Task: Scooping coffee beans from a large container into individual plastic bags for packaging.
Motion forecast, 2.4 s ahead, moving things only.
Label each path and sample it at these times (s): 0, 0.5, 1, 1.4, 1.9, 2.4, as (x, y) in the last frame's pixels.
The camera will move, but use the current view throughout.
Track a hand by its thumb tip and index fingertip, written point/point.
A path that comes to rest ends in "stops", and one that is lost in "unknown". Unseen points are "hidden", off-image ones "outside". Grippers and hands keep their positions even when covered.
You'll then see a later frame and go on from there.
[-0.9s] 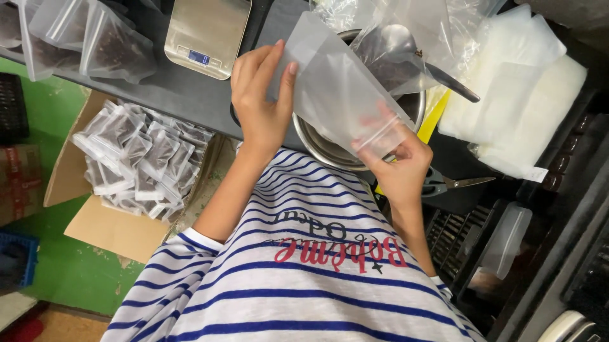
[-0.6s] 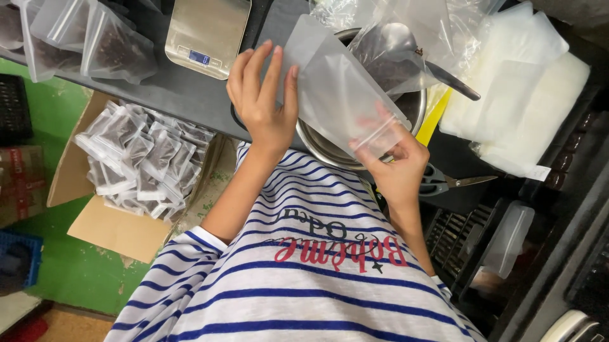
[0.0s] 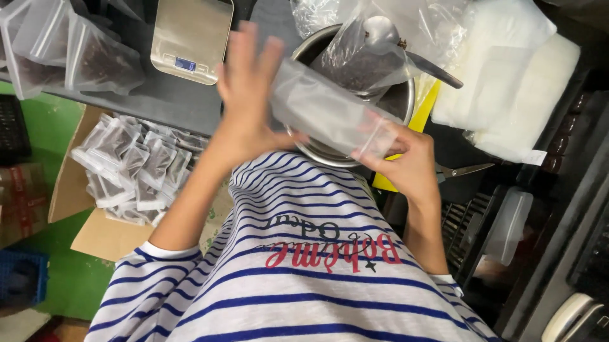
translucent plastic zip pouch: (331, 112) (310, 108) (329, 99) (330, 96) (306, 59) (301, 33)
large metal spoon: (411, 57) (416, 48) (418, 55) (437, 57) (451, 25) (494, 0)
left hand: (303, 136)/(293, 62) (319, 101)/(313, 72) (306, 70)/(331, 66) (307, 65)/(334, 64) (325, 91)/(295, 28) (341, 59)/outside
right hand: (352, 157)/(367, 114) (432, 49)/(430, 44) (447, 39)/(430, 47) (477, 40)/(459, 47) (514, 2)/(488, 13) outside

